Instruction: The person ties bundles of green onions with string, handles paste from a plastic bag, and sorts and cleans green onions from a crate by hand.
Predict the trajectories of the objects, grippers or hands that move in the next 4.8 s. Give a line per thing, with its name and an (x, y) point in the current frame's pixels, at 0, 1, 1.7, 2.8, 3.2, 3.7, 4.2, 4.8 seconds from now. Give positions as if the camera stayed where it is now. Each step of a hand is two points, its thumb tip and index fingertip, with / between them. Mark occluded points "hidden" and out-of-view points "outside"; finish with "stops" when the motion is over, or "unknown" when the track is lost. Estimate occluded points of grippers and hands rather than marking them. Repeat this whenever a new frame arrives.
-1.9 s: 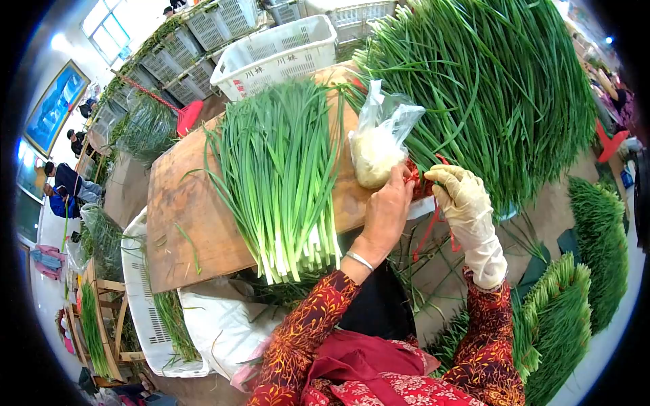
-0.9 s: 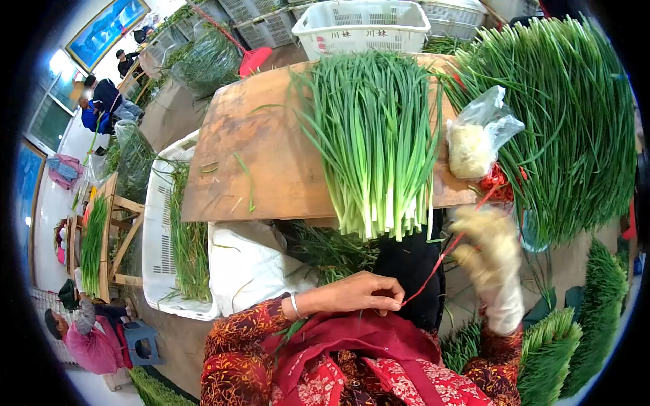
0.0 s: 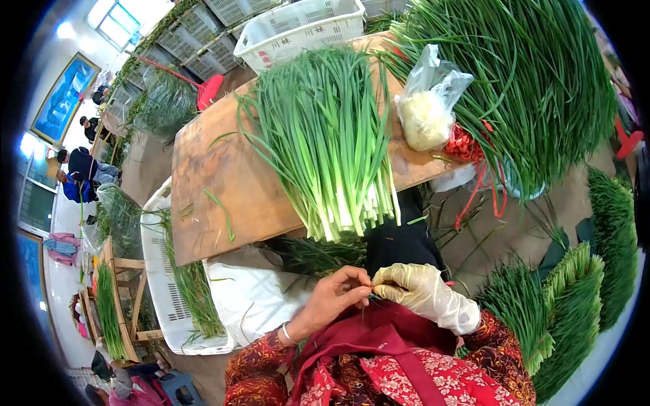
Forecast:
red tying string: (372, 291) (371, 190) (369, 192) (378, 216) (389, 225) (400, 236) (390, 209) (415, 330)
left hand: (366, 290)/(366, 285) (351, 177)/(372, 161) (347, 171)/(377, 153) (349, 168)/(374, 153) (349, 168)/(372, 154) (350, 171)/(376, 157) (353, 176)/(377, 165) (352, 175)/(374, 167)
right hand: (379, 291)/(377, 279) (373, 199)/(375, 189) (367, 199)/(378, 185) (374, 207)/(379, 196) (376, 223)/(382, 213) (391, 214)/(386, 195) (392, 199)/(390, 186) (386, 364)/(380, 351)

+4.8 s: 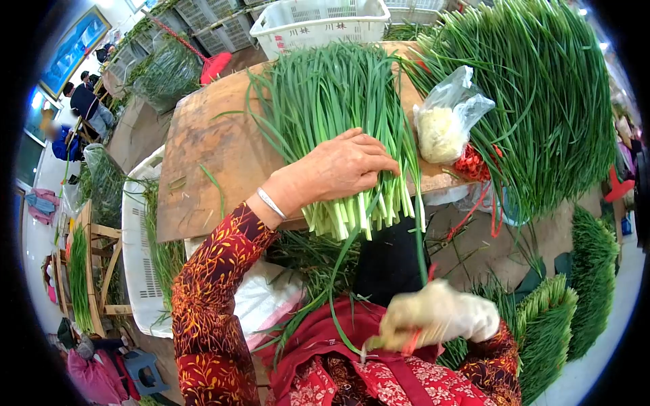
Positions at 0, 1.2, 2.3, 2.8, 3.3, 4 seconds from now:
red tying string: (416, 333) (363, 260) (344, 280) (337, 297) (410, 267) (332, 246)
left hand: (371, 173)/(393, 169) (334, 282)/(336, 253) (339, 288)/(338, 279) (324, 295)/(331, 297) (320, 311)/(321, 314) (288, 151)/(298, 151)
right hand: (387, 365)/(379, 353) (351, 272)/(348, 278) (346, 289)/(348, 281) (346, 301)/(346, 298) (339, 313)/(340, 306) (362, 124)/(375, 117)

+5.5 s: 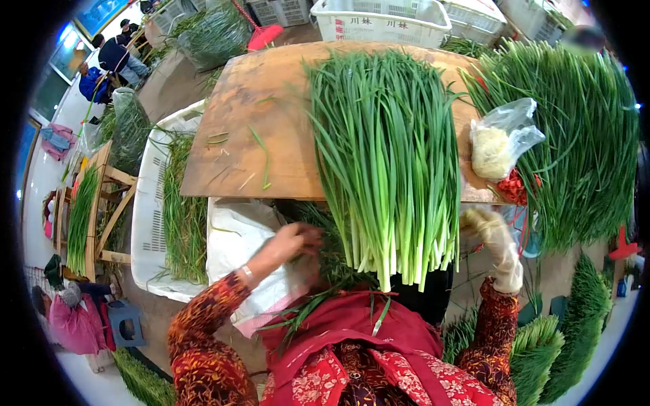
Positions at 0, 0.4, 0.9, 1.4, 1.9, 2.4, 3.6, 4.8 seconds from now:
bunch of green onions: (388, 164) (388, 164) (388, 164) (388, 164) (388, 164) (380, 144) (346, 111) (335, 125)
red tying string: hidden hidden hidden (468, 213) (326, 186) hidden hidden (289, 137)
left hand: (323, 232)/(329, 230) (380, 235)/(389, 237) (364, 227)/(375, 230) (306, 208)/(316, 210) (308, 175)/(319, 172) (361, 140)/(352, 136) (322, 177)/(297, 116) (322, 168)/(297, 131)
right hand: (460, 214)/(454, 220) (429, 219)/(421, 213) (444, 227)/(436, 220) (471, 214)/(468, 216) (473, 167)/(469, 182) (422, 142)/(420, 158) (305, 143)/(309, 156) (327, 67)/(322, 92)

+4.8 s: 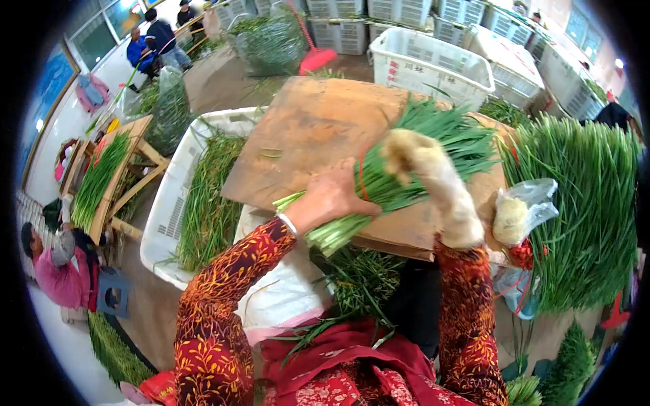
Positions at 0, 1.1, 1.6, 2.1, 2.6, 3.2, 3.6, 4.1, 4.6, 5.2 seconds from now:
bunch of green onions: (391, 173) (408, 182) (397, 181) (392, 183) (383, 179) (374, 179) (373, 178) (370, 179) (390, 176) (401, 191)
red tying string: (362, 178) (357, 146) (338, 161) (363, 174) (362, 176) (359, 175) (358, 176) (353, 177) (393, 216) (380, 196)
left hand: (378, 210)/(361, 171) (393, 221)/(381, 196) (382, 210)/(363, 189) (341, 161)/(357, 173) (358, 179)/(360, 173) (359, 179)/(354, 171) (358, 180)/(350, 170) (353, 185)/(358, 171) (349, 180)/(351, 175) (364, 181)/(364, 176)
right hand: (418, 134)/(404, 151) (370, 169)/(371, 158) (350, 167)/(356, 167) (373, 183)/(382, 187) (369, 183)/(378, 187) (363, 177)/(373, 183) (361, 181)/(371, 185) (354, 178)/(364, 182) (358, 180)/(365, 183) (384, 215)/(379, 195)

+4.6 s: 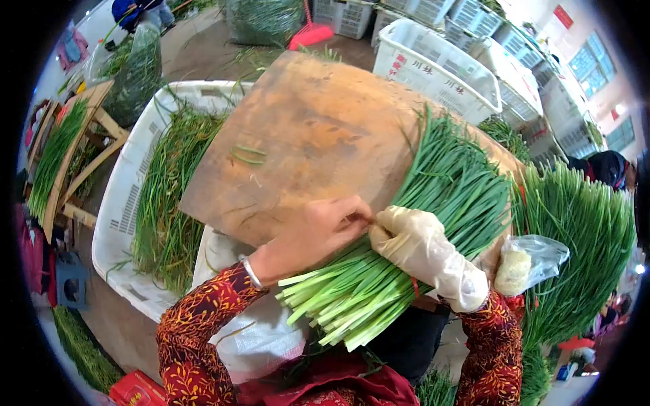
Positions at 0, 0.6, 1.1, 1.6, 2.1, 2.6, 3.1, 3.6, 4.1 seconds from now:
bunch of green onions: (416, 228) (433, 258) (442, 269) (442, 271) (445, 270) (429, 294) (419, 287) (458, 294) (567, 185)
red tying string: (414, 284) (406, 263) (421, 285) (425, 293) (421, 289) (426, 328) (430, 341) (453, 352) (489, 254)
left hand: (360, 226)/(363, 218) (390, 244)/(393, 238) (417, 271)/(417, 248) (429, 314)/(414, 245) (424, 310)/(397, 248) (402, 342)/(405, 320) (397, 342)/(408, 316) (434, 359)/(426, 307) (490, 264)/(487, 181)
right hand: (374, 228)/(377, 227) (405, 284)/(402, 258) (416, 262)/(414, 249) (433, 292)/(436, 283) (442, 324)/(422, 322) (452, 342)/(424, 318) (418, 370)/(462, 316) (459, 387)/(501, 308) (509, 297)/(524, 222)

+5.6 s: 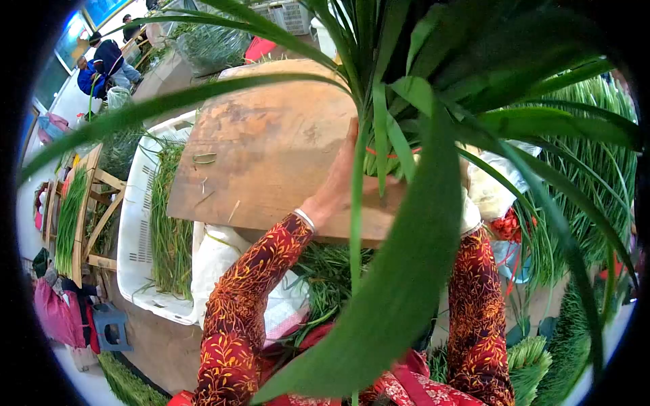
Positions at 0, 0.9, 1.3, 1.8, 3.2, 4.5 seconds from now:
bunch of green onions: (427, 91) (451, 83) (441, 62) (458, 27) (324, 170) (313, 170)
red tying string: (384, 154) (391, 160) (407, 154) (405, 162) (364, 162) (360, 170)
left hand: (390, 175)/(369, 134) (407, 169)/(386, 90) (407, 158)/(374, 68) (489, 20)/outside (284, 143)/(275, 81) (377, 189)/(378, 118)
right hand: (406, 173)/(401, 159) (409, 167)/(407, 149) (420, 150)/(417, 126) (483, 13)/(472, 4) (246, 250)/(240, 192) (405, 172)/(437, 142)

